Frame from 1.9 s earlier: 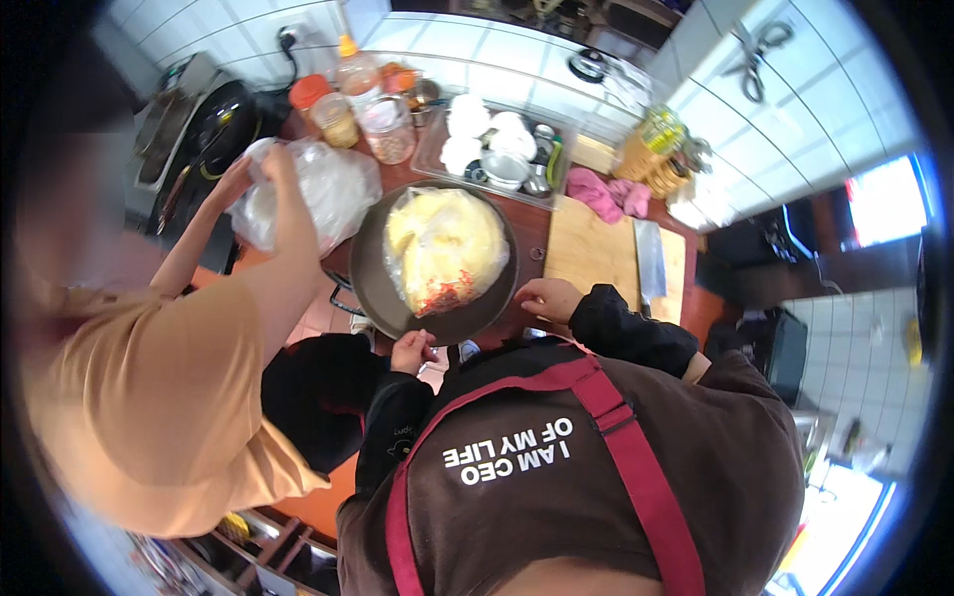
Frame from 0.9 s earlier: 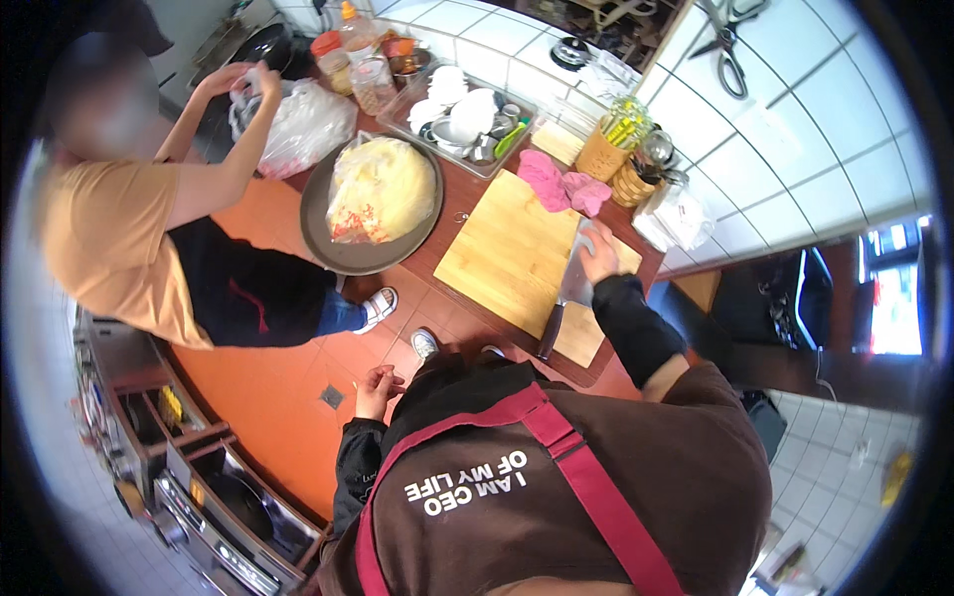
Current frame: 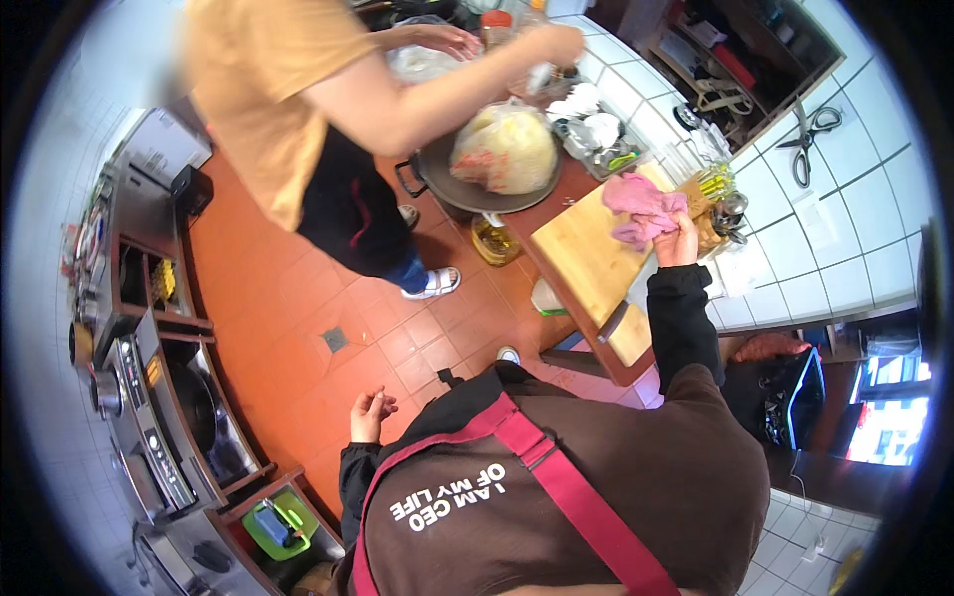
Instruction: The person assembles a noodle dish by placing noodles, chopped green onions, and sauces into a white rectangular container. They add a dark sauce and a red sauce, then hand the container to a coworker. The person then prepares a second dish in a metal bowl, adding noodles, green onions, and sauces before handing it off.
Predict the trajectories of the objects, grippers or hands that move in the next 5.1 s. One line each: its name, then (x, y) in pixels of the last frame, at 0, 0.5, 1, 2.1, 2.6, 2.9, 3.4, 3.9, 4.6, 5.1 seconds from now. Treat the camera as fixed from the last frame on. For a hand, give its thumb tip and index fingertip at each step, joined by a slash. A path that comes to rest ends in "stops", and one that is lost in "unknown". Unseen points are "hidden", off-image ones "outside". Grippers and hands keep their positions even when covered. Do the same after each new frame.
pink cloth: (644, 209) (272, 476) (268, 585) hidden outside stops
black fan-shaped dish: (212, 557) (212, 557) (212, 557) (219, 566) (236, 595) outside outside (240, 567) stops
left hand: (378, 392)/(382, 389) (271, 487)/(264, 449) (271, 590)/(264, 582) outside outside outside outside/(279, 595) (258, 563)/(258, 553) (244, 553)/(250, 549) outside/(296, 595)
right hand: (673, 214)/(666, 200) (271, 473)/(255, 454) (261, 538)/(262, 549) (237, 543)/(239, 537) (244, 563)/(246, 558) (243, 584)/(244, 580) (232, 583)/(225, 573) (226, 524)/(232, 518) (232, 507)/(234, 505) (242, 538)/(244, 538)

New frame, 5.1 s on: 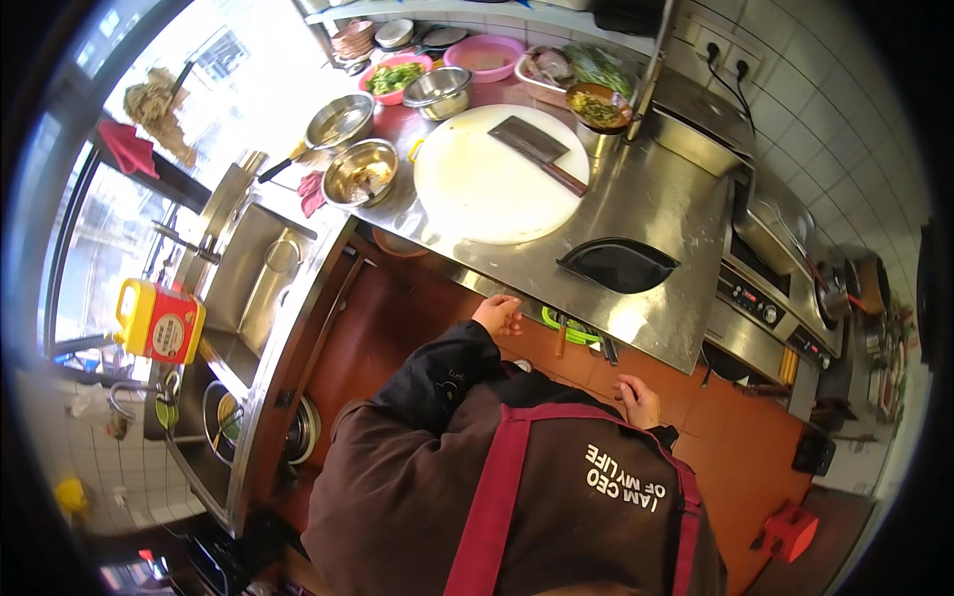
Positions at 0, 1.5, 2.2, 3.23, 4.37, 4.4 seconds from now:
metal mixing bowl: (359, 174) (655, 271) (794, 474) (872, 478) (892, 396) (891, 394)
wooden-handled spoon: (359, 194) (633, 304) (767, 502) hidden (891, 390) (890, 389)
left hand: (518, 298)/(517, 304) (606, 246)/(618, 230) (793, 447)/(794, 445) (860, 485)/(867, 478) (896, 388)/(896, 385) (896, 387)/(896, 384)
right hand: (622, 386)/(620, 377) (666, 428)/(671, 419) (761, 518)/(765, 522) (865, 488)/(868, 488) (890, 427)/(892, 423) (891, 423)/(892, 419)

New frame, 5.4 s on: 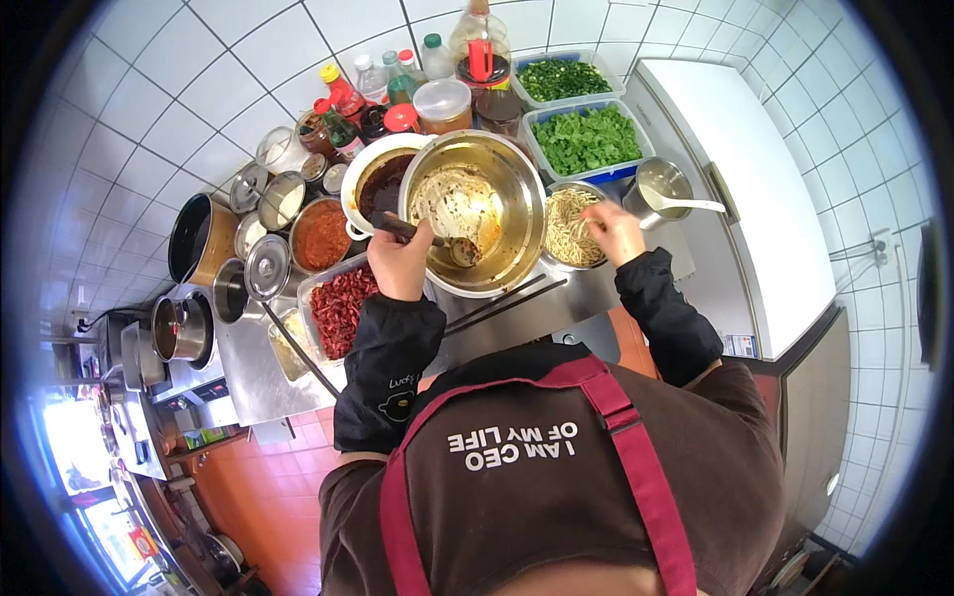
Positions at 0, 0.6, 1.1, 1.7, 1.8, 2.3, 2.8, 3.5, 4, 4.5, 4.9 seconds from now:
metal mixing bowl: (471, 213) (489, 222) (504, 229) (449, 220) (450, 216) (473, 169) (480, 158) (505, 148) (504, 148) (465, 145) (458, 139)
wooden-handled spoon: (420, 235) (437, 241) (459, 264) (425, 268) (427, 266) (445, 211) (456, 194) (475, 183) (477, 184) (441, 188) (436, 182)
handful of pale noodle-like strips: (587, 226) (512, 243) (540, 243) (490, 216) (492, 213) (506, 173) (506, 166) (536, 172) (533, 173) hidden hidden
bunch of cilantro leaves: hidden hidden hidden (581, 144) (558, 148) (573, 125) (594, 113) (533, 134) (532, 147) (494, 138) (487, 129)
left hand: (425, 220)/(416, 225) (438, 228)/(433, 223) (449, 255)/(442, 246) (409, 267)/(411, 253) (408, 263)/(411, 251) (437, 204)/(441, 199) (451, 189)/(441, 181) (472, 171)/(476, 172) (472, 172)/(474, 171) (433, 179)/(432, 175) (429, 174)/(425, 172)
right hand: (592, 222)/(587, 213) (538, 223)/(527, 202) (575, 210)/(581, 216) (574, 148)/(574, 128) (553, 157)/(547, 131) (585, 126)/(579, 118) (601, 104)/(599, 101) (545, 118)/(526, 114) (577, 72)/(568, 68) (566, 106)/(569, 106) (537, 113)/(535, 101)

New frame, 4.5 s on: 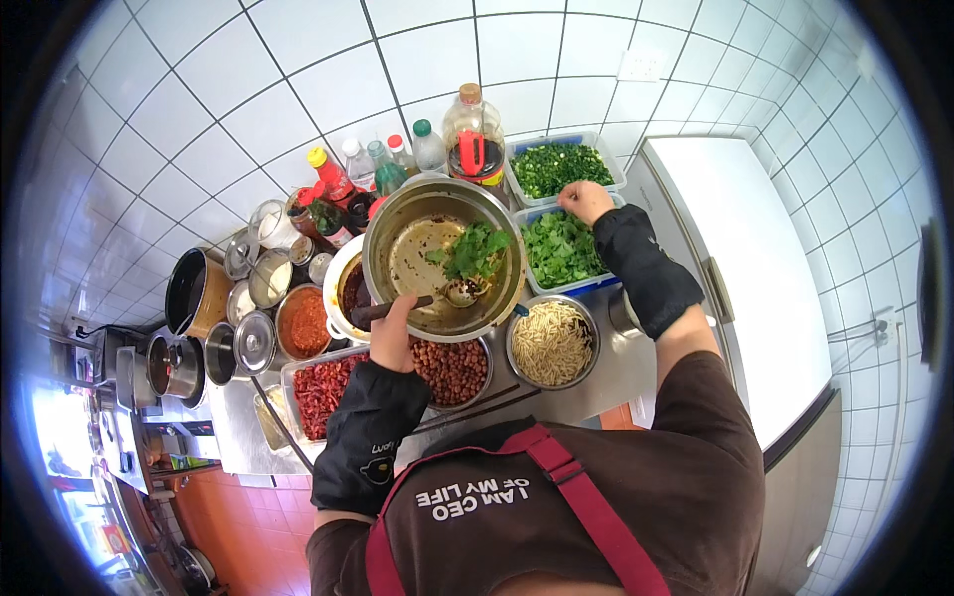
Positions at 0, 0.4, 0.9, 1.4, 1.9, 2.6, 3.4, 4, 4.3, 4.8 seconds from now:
metal mixing bowl: (443, 258) (436, 251) (466, 240) (457, 279) (408, 327) (430, 353) (298, 429) (310, 403) (338, 369) (357, 325)
wooden-handled spoon: (416, 302) (411, 297) (442, 278) (428, 318) (385, 370) (397, 394) (299, 472) (307, 447) (324, 415) (338, 369)
bunch of cilantro leaves: (473, 252) (467, 241) (494, 236) (482, 294) (435, 335) (463, 356) (316, 406) (332, 385) (363, 358) (384, 321)
pinch of chopped green onions: hidden (534, 190) (501, 183) (470, 285) (445, 347) (469, 376) (330, 421) (344, 402) (374, 374) (394, 337)
teal-handled spoon: (520, 310) (520, 310) (520, 310) hidden hidden hidden hidden (516, 288) (496, 279) (520, 288)
left hand: (407, 295)/(409, 286) (402, 290)/(401, 283) (432, 272)/(436, 268) (418, 315)/(426, 306) (376, 364)/(388, 354) (386, 392)/(397, 381) (284, 476)/(288, 460) (294, 450)/(298, 434) (315, 413)/(314, 396) (333, 365)/(341, 354)
right hand: (558, 203)/(562, 201) (531, 200)/(531, 186) (499, 195)/(489, 187) (478, 275)/(461, 264) (448, 329)/(423, 321) (478, 369)/(466, 355) (442, 263)/(452, 256) (520, 293)/(532, 282) (501, 287)/(498, 276) (539, 291)/(532, 285)

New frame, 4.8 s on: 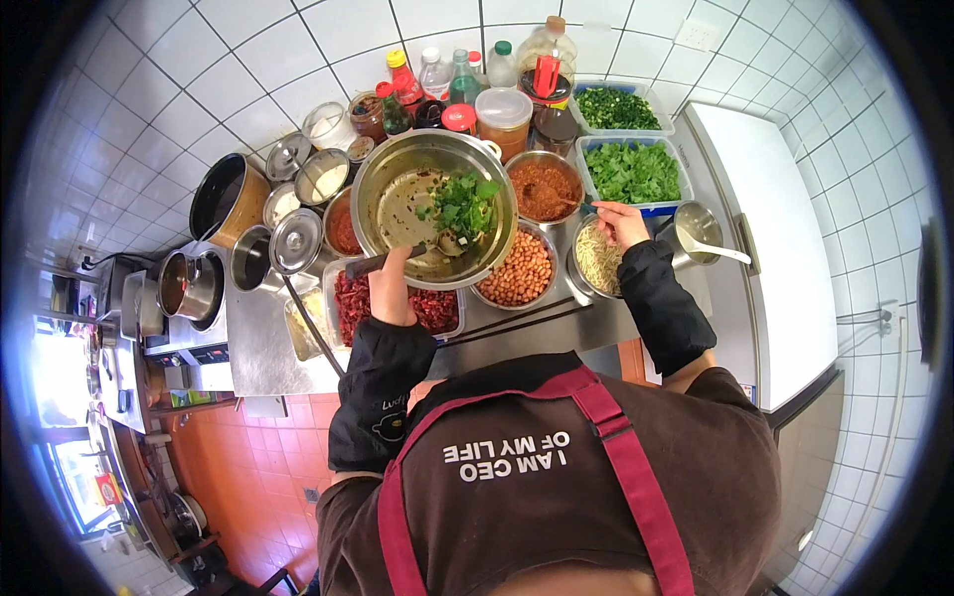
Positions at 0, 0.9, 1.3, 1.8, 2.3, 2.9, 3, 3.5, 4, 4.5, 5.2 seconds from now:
metal mixing bowl: (434, 209) (456, 179) (439, 181) (458, 177) (445, 179) (459, 177) (463, 177) (346, 273) (231, 377) (225, 356) (229, 322)
wooden-handled spoon: (405, 253) (432, 219) (414, 222) (432, 217) (422, 220) (436, 216) (438, 217) (337, 330) (244, 417) (231, 393) (237, 354)
bunch of cilantro leaves: (464, 206) (478, 175) (461, 175) (476, 175) (466, 173) (481, 175) (481, 173) (372, 245) (235, 355) (230, 340) (233, 311)
pinch of chopped green onions: (471, 223) (496, 187) (480, 186) (495, 187) (485, 185) (500, 186) (499, 185) (392, 252) (247, 356) (240, 343) (242, 312)
teal-handled spoon: (581, 206) (589, 181) (573, 213) (566, 189) (564, 212) (571, 190) (561, 192) (551, 216) stops
left hand: (402, 247)/(409, 239) (427, 209)/(422, 203) (416, 219)/(396, 202) (431, 206)/(428, 203) (425, 219)/(401, 201) (433, 203)/(432, 202) (438, 203)/(438, 202) (330, 325)/(328, 311) (237, 416)/(239, 407) (228, 390)/(227, 384) (231, 350)/(228, 348)
right hand: (600, 210)/(592, 205) (614, 197)/(611, 184) (589, 215)/(582, 209) (599, 207)/(590, 192) (580, 216)/(576, 209) (605, 209)/(595, 195) (598, 216)/(592, 197) (546, 189)/(549, 181) (319, 275)/(312, 265) (267, 249)/(272, 246) (292, 246)/(290, 246)

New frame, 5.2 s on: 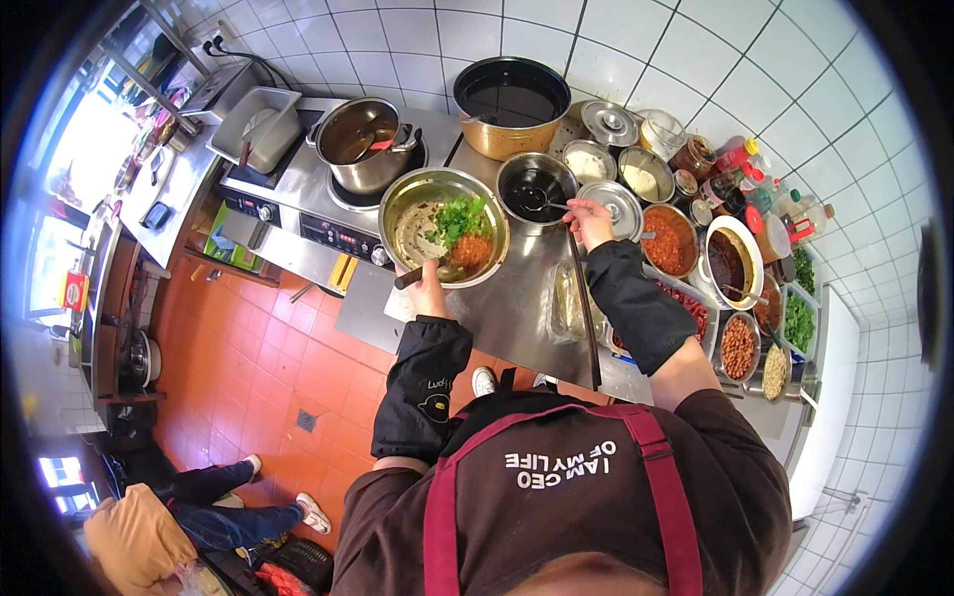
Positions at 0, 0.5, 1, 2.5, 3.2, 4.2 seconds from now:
metal mixing bowl: (444, 226) (446, 222) (443, 222) (452, 224) (515, 187) (606, 159)
wooden-handled spoon: (429, 268) (433, 263) (433, 265) (430, 279) (485, 238) (576, 189)
bunch of cilantro leaves: (461, 219) (461, 214) (454, 211) (478, 207) (544, 176) (617, 160)
pinch of chopped green onions: (474, 228) (474, 221) (466, 216) (489, 216) (557, 188) (627, 170)
small metal ladle: (552, 204) (554, 192) (511, 228) (561, 217) hidden hidden
small metal seasoning spoon: hidden hidden hidden (643, 161) (637, 183) (676, 171)
left hand: (431, 261)/(414, 252) (433, 256)/(412, 244) (434, 259)/(412, 245) (430, 269)/(426, 261) (488, 232)/(481, 224) (584, 186)/(566, 168)
right hand: (573, 206)/(567, 203) (590, 200)/(581, 194) (553, 232)/(543, 229) (643, 161)/(649, 156) (642, 181)/(641, 178) (715, 174)/(703, 175)

